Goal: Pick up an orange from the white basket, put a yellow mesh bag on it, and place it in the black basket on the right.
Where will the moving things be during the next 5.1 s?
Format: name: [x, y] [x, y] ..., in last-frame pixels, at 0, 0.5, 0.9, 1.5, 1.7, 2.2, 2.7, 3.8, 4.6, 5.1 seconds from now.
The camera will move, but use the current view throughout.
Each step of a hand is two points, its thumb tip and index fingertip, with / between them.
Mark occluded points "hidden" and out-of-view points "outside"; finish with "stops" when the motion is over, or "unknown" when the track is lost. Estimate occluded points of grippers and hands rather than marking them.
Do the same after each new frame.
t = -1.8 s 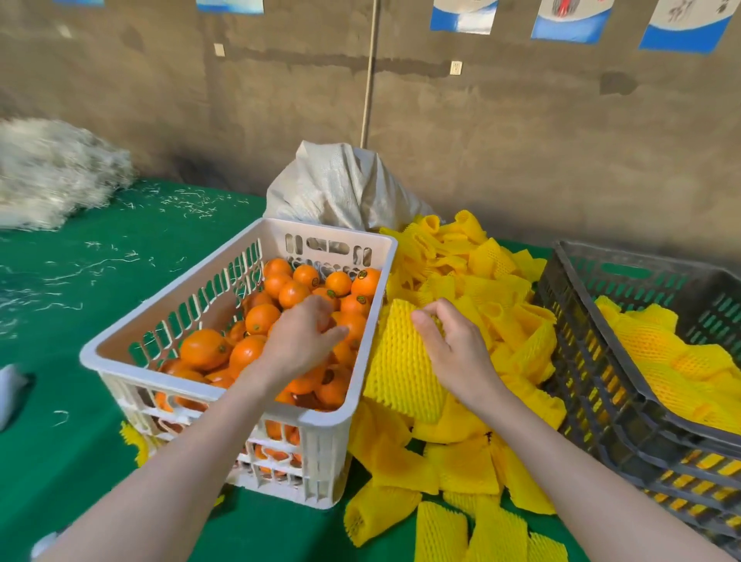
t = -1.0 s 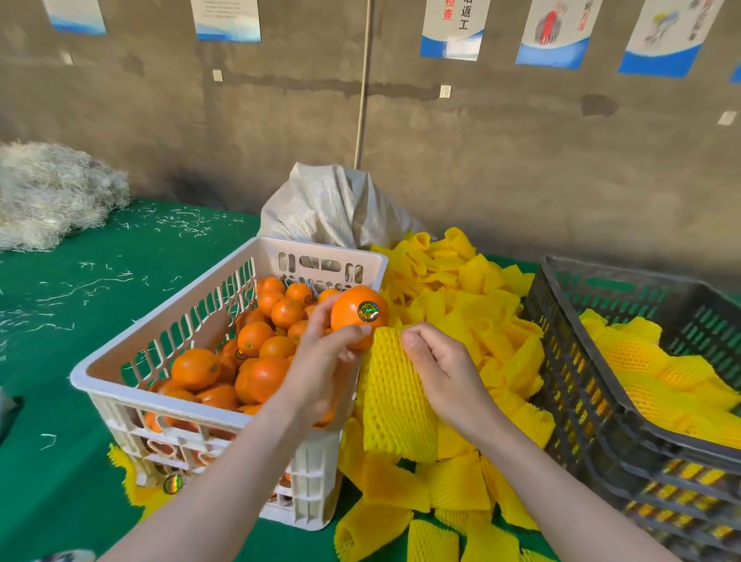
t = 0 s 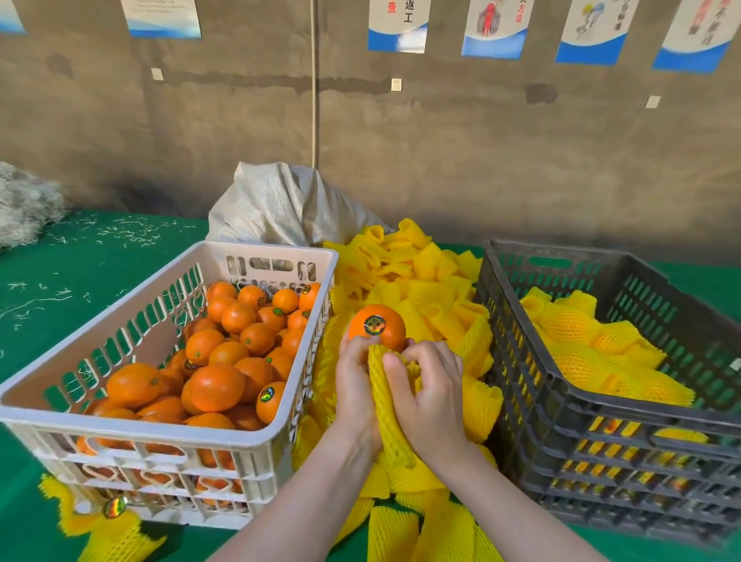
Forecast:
orange with sticker: [376, 330] [388, 327] [396, 333] [414, 348] [405, 343] [406, 360] [421, 367] [419, 369] [421, 376] [445, 367]
yellow foam mesh sleeve: [390, 406] [390, 408] [428, 374] [429, 364] [405, 368] [411, 365] [423, 369] [417, 367] [416, 370] [428, 362]
left hand: [383, 336]/[384, 322] [380, 322]/[392, 337] [400, 330]/[398, 307] [397, 327]/[414, 322] [388, 317]/[423, 327] [385, 317]/[413, 326] [375, 307]/[395, 325] [394, 326]/[390, 344] [441, 350]/[420, 330] [421, 306]/[438, 311]
right hand: [395, 347]/[397, 364] [397, 340]/[386, 351] [432, 312]/[427, 328] [453, 298]/[445, 326] [436, 314]/[437, 339] [433, 309]/[425, 343] [432, 331]/[420, 331] [427, 326]/[424, 344] [435, 337]/[435, 321] [425, 362]/[439, 328]

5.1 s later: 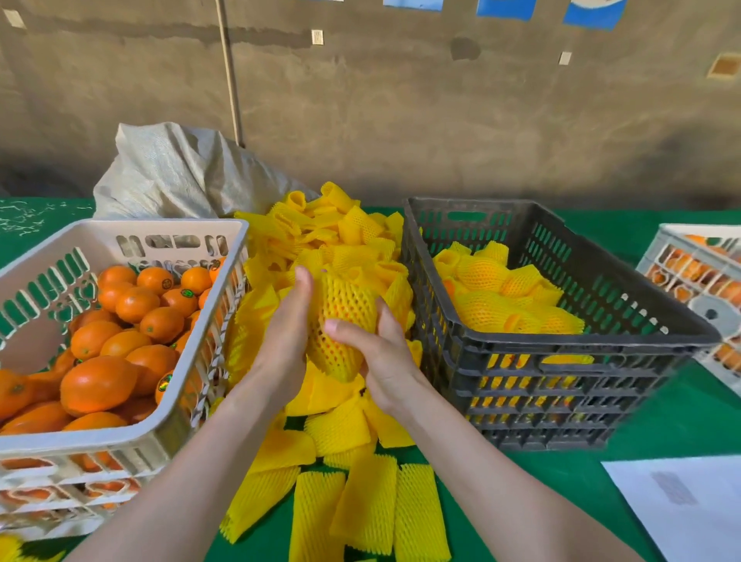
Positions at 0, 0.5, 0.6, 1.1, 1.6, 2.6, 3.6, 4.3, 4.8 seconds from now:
orange with sticker: [343, 328] [478, 258] [504, 254] hidden hidden hidden hidden hidden hidden
yellow foam mesh sleeve: [343, 326] [466, 253] [491, 248] [504, 324] [499, 315] [499, 315] hidden hidden hidden
large orange: [100, 385] [100, 385] [100, 385] [100, 385] [100, 385] [100, 385] [100, 385] [108, 382] [92, 303]
yellow foam mesh sleeve: [390, 423] [390, 423] [390, 423] [390, 423] [390, 423] [391, 419] [273, 348] [189, 343] [216, 365]
left hand: [306, 267]/[336, 271] [430, 256]/[421, 236] [471, 264]/[465, 236] [499, 305]/[486, 298] [498, 297]/[488, 295] [299, 326]/[308, 330] [253, 279]/[244, 306] [136, 382]/[114, 354] [111, 320]/[110, 266]
right hand: [319, 325]/[336, 288] [473, 237]/[482, 233] [502, 233]/[513, 235] [531, 318]/[539, 298] [538, 311]/[556, 277] [363, 444]/[378, 391] [245, 298]/[228, 298] [174, 310]/[186, 287] [176, 314]/[166, 318]

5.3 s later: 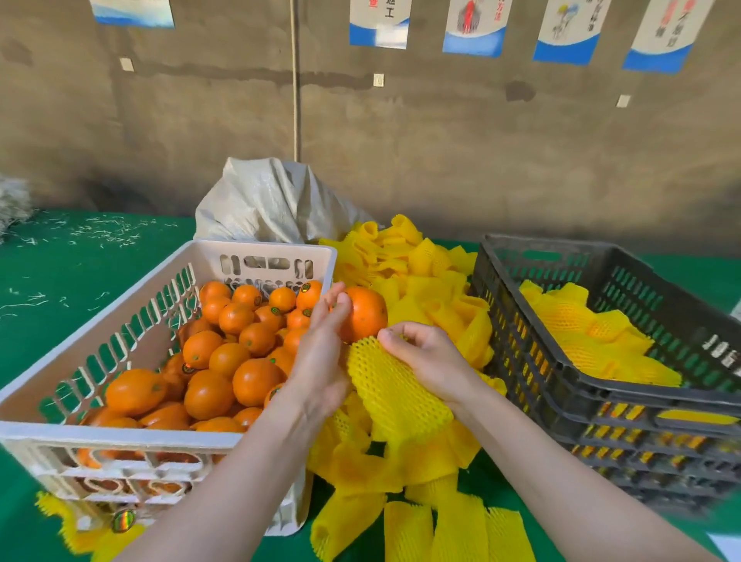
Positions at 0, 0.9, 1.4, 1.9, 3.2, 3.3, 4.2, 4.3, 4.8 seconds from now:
large orange: [359, 314] [419, 343] [431, 348] [464, 346] [452, 377] [455, 377] [456, 375] [458, 370] [452, 369]
yellow foam mesh sleeve: [395, 392] [454, 387] [475, 375] [473, 361] [458, 379] [459, 379] [455, 374] [457, 369] [451, 369]
left hand: [345, 293]/[351, 282] [388, 319]/[400, 321] [432, 332]/[424, 323] [423, 327]/[438, 324] [415, 329]/[419, 365] [416, 329]/[423, 363] [430, 321]/[441, 339] [439, 323]/[444, 335] [424, 329]/[454, 347]
right hand: [376, 332]/[376, 345] [442, 336]/[444, 344] [457, 321]/[449, 339] [490, 309]/[481, 324] [452, 339]/[440, 347] [456, 339]/[446, 350] [447, 324]/[438, 335] [453, 320]/[447, 335] [468, 318]/[458, 345]

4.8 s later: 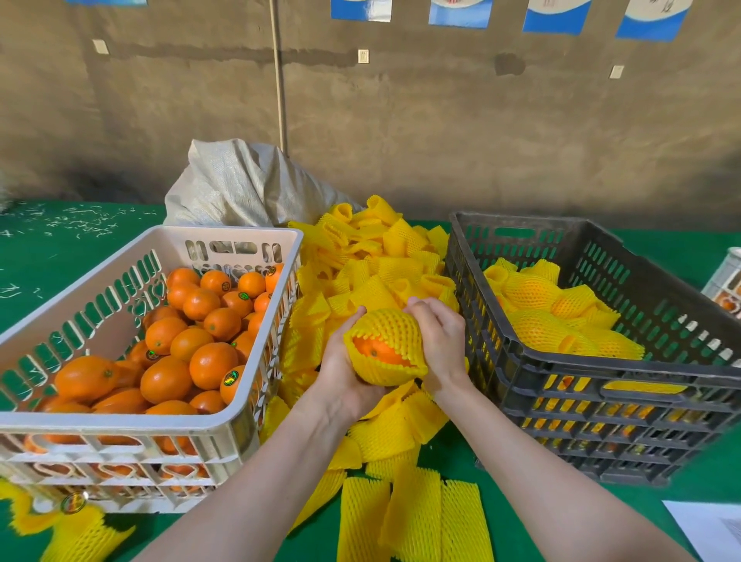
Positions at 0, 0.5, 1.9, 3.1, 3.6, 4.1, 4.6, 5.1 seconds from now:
large orange: [386, 346] [390, 358] [404, 349] [594, 317] [589, 322] stops
yellow foam mesh sleeve: [386, 346] [391, 361] [404, 345] [594, 317] [589, 322] stops
yellow foam mesh sleeve: hidden hidden [374, 398] [374, 398] [374, 398] [374, 398] [381, 405] [364, 359]
left hand: [368, 308]/[398, 325] [362, 293]/[373, 306] [402, 301]/[395, 300] [543, 337]/[532, 322] [540, 301]/[534, 288] [380, 312]/[375, 310] [347, 359]/[347, 356] [341, 338]/[348, 340]
right hand: [407, 295]/[401, 322] [387, 312]/[371, 323] [404, 323]/[400, 299] [551, 318]/[565, 291] [549, 243]/[564, 220] [403, 402]/[404, 377] [413, 401]/[405, 388] [382, 374]/[378, 362]

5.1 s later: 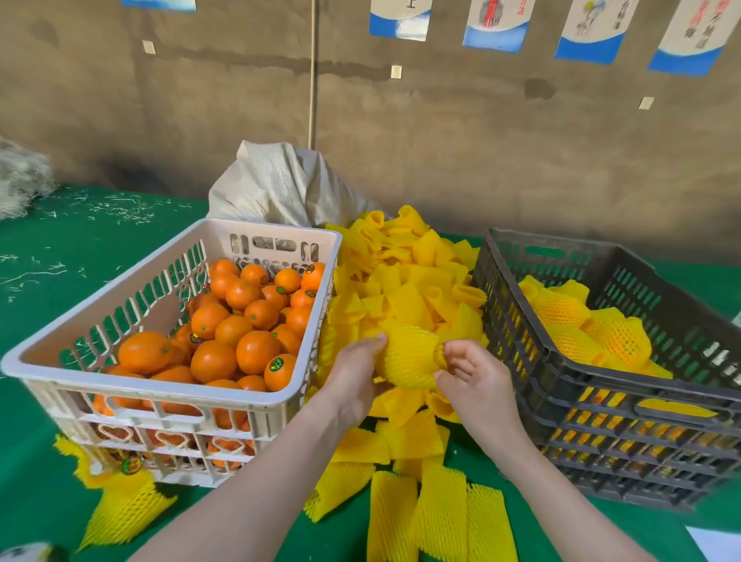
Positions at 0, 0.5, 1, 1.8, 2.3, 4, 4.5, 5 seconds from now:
orange: [258, 351] [258, 351] [258, 351] [282, 276] [379, 294] [409, 338] [418, 355] [429, 353]
yellow foam mesh sleeve: [411, 356] [356, 335] [284, 308] [332, 318] [417, 364] [406, 361] [422, 360] [432, 360]
left hand: [387, 334]/[391, 338] [356, 304]/[357, 293] [250, 337]/[256, 328] [292, 307]/[291, 248] [377, 274]/[390, 275] unknown
right hand: [430, 370]/[431, 357] [353, 322]/[351, 316] [282, 296]/[292, 302] [331, 309]/[341, 267] [402, 321]/[385, 326] [443, 327]/[445, 355] [457, 330]/[447, 359] [442, 314]/[434, 326]

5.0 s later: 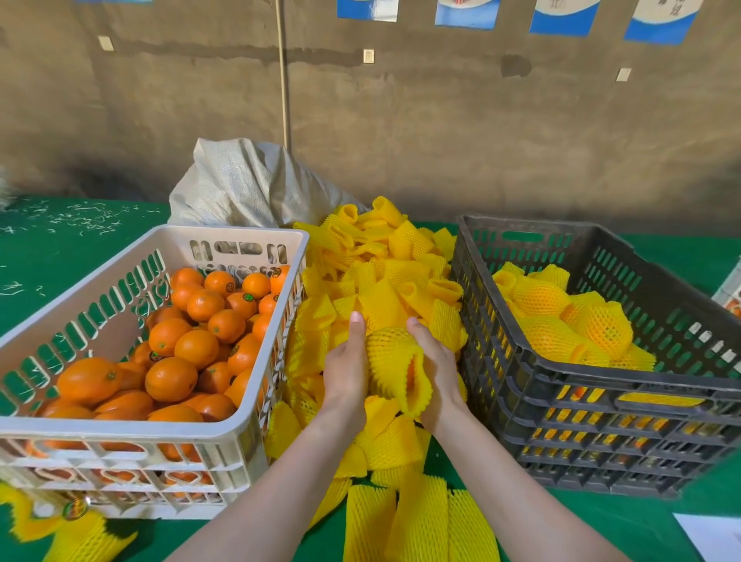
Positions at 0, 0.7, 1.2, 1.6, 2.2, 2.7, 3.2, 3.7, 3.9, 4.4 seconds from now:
orange: [394, 362] [402, 353] [410, 361] [403, 357] [407, 360] [396, 380] [394, 375] [409, 356] [397, 341] [488, 291]
yellow foam mesh sleeve: [398, 369] [403, 355] [409, 362] [401, 363] [407, 367] [396, 380] [395, 369] [409, 349] [396, 336] [484, 285]
left hand: [354, 311]/[371, 338] [360, 312]/[373, 345] [375, 302]/[404, 335] [411, 314]/[428, 329] [397, 307]/[428, 324] [408, 320]/[433, 347] [384, 309]/[378, 304] [401, 309]/[376, 315] [398, 315]/[390, 307] [425, 286]/[446, 278]
right hand: [406, 318]/[397, 332] [416, 317]/[398, 325] [417, 311]/[399, 326] [414, 300]/[429, 336] [413, 293]/[440, 326] [399, 308]/[420, 339] [402, 356]/[387, 330] [405, 341]/[420, 313] [387, 358]/[426, 307] [458, 307]/[494, 253]

